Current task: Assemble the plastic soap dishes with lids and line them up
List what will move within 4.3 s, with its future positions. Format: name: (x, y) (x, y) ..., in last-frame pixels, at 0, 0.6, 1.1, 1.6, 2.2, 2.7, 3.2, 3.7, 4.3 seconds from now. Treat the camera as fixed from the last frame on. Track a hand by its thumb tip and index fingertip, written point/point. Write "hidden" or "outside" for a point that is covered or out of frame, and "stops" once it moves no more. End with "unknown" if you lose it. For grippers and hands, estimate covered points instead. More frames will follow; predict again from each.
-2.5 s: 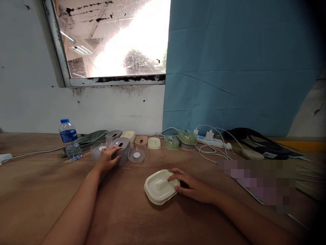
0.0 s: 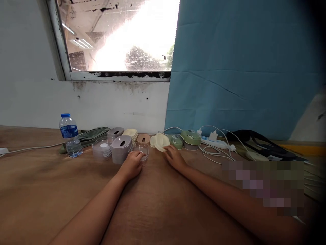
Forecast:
green slotted soap dish insert: (177, 142) (177, 142) (174, 147) (172, 181) (181, 182) (181, 182) (181, 182) (179, 181) (178, 180)
clear soap dish lid: (177, 139) (177, 139) (175, 144) (172, 175) (186, 160) (182, 171) (142, 149) stops
cream soap dish base: hidden hidden hidden (172, 193) (181, 194) stops
left hand: (140, 163)/(147, 156) (141, 160)/(147, 158) (141, 162)/(146, 156) (157, 193)/(165, 167) (164, 179)/(171, 165) (165, 182)/(173, 183) (140, 156)/(143, 156) (138, 158)/(141, 158) (155, 178)/(160, 165)
right hand: (164, 151)/(162, 150) (159, 146)/(159, 140) (175, 156)/(174, 147) (183, 192)/(175, 167) (199, 157)/(195, 158) (194, 162)/(192, 157) (191, 166)/(189, 164) (191, 198)/(177, 168) (187, 199)/(177, 168)

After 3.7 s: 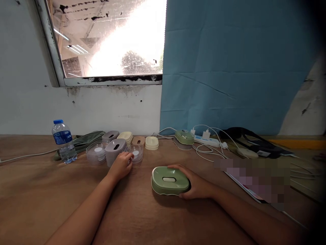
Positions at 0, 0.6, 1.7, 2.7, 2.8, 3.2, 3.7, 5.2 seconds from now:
green slotted soap dish insert: (170, 180) (168, 179) (167, 183) (169, 180) (167, 184) (168, 183) (165, 138) (136, 139)
cream soap dish base: (170, 193) (168, 191) (167, 183) (155, 189) (155, 189) (155, 189) (160, 184) (156, 184)
left hand: (131, 160)/(135, 160) (147, 179)/(152, 166) (153, 206)/(159, 164) (148, 174)/(154, 167) (147, 172)/(153, 166) (150, 175)/(152, 155) (156, 201)/(161, 177) (154, 204)/(160, 180)
right hand: (182, 196)/(169, 168) (178, 197)/(168, 167) (178, 204)/(167, 176) (190, 202)/(174, 182) (189, 207)/(173, 185) (187, 201)/(172, 186) (164, 151)/(165, 142) (137, 138)/(137, 137)

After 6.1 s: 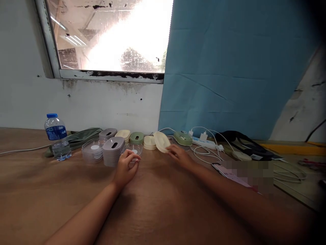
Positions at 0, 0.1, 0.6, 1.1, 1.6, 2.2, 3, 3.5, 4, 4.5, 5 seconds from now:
cream soap dish base: (161, 142) (157, 134) (149, 138) stops
green slotted soap dish insert: (183, 139) (183, 139) (183, 139) (183, 139) (183, 139) (183, 139) (183, 139) (183, 133) (163, 185) (162, 184) (165, 183)
clear soap dish lid: (183, 135) (183, 135) (183, 135) (183, 135) (183, 135) (183, 135) (183, 135) (184, 130) (162, 178) (162, 178) (176, 155)
left hand: (137, 160)/(141, 160) (134, 158)/(138, 158) (129, 157)/(133, 158) (129, 157)/(132, 158) (134, 160)/(137, 163) (133, 161)/(138, 163) (135, 165)/(140, 167) (136, 164)/(140, 167) (147, 189)/(148, 161) (147, 204)/(151, 164) (155, 201)/(153, 163)
right hand: (167, 152)/(164, 150) (160, 142)/(158, 140) (150, 144)/(151, 140) (150, 145)/(150, 142) (150, 145)/(150, 142) (150, 145)/(150, 142) (168, 137)/(169, 130) (179, 138)/(188, 132) (177, 199)/(170, 172) (177, 197)/(168, 171) (188, 155)/(181, 158)

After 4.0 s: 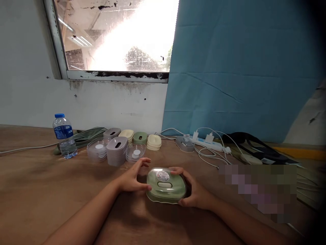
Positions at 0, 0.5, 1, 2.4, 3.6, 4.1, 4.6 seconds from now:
green slotted soap dish insert: (166, 186) (164, 186) (168, 185) (167, 185) (171, 177) (169, 172) (163, 164)
clear soap dish lid: (165, 180) (164, 180) (179, 157) (137, 150) stops
cream soap dish base: (165, 201) (165, 201) (168, 198) (167, 198) (170, 189) stops
left hand: (150, 190)/(151, 162) (149, 205)/(154, 165) (158, 203)/(156, 164) (136, 157)/(142, 153) (158, 185)/(162, 178) (156, 173)/(158, 169) (159, 182)/(164, 177)
right hand: (179, 202)/(173, 174) (180, 200)/(171, 173) (192, 157)/(184, 160) (185, 168)/(180, 169) (182, 194)/(176, 164) (181, 203)/(176, 162) (179, 180)/(181, 160)

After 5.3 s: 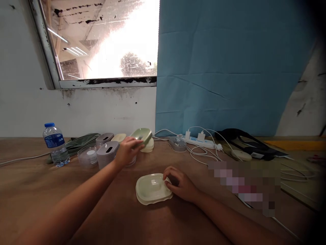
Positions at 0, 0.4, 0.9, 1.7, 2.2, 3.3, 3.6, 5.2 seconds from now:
green slotted soap dish insert: (141, 137) (138, 137) (138, 137) (131, 137) stops
cream soap dish base: (154, 189) (155, 188) (156, 187) (165, 167) (144, 140) stops
grey slotted soap dish insert: (178, 144) (178, 144) (178, 144) (178, 144) (178, 144) (169, 147) (165, 156) (162, 197)
clear soap dish lid: (178, 141) (178, 141) (178, 141) (178, 141) (178, 141) (169, 144) (165, 153) (147, 169)
left hand: (143, 146)/(143, 142) (140, 137)/(139, 138) (139, 140)/(138, 137) (132, 166)/(134, 165) (127, 164)/(131, 160) (128, 164)/(133, 164) (129, 165)/(133, 165) (143, 183)/(152, 181)
right hand: (168, 182)/(165, 180) (169, 186)/(165, 185) (170, 188)/(165, 186) (177, 178)/(173, 176) (147, 142)/(148, 140) (169, 150)/(173, 146) (167, 160)/(170, 156) (171, 162)/(167, 165)

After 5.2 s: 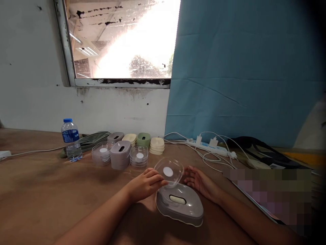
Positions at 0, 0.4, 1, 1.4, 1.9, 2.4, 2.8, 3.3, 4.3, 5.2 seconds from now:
grey slotted soap dish insert: (179, 203) (179, 203) (179, 203) (179, 202) (173, 194) (171, 187) (171, 184) (173, 186) (161, 170) (159, 169)
clear soap dish lid: (169, 172) (141, 149) (140, 152) stops
cream soap dish base: (178, 219) (178, 219) (178, 219) (178, 218) (173, 209) (171, 197) (171, 194) (173, 198) (168, 196) (189, 164)
left hand: (161, 185)/(170, 184) (138, 161)/(146, 156) (137, 160)/(143, 155) (138, 160)/(142, 154) (163, 214)/(171, 200) (164, 196)/(166, 187) (165, 191)/(166, 185) (168, 196)/(170, 188) (162, 183)/(164, 176) (153, 179)/(158, 180)

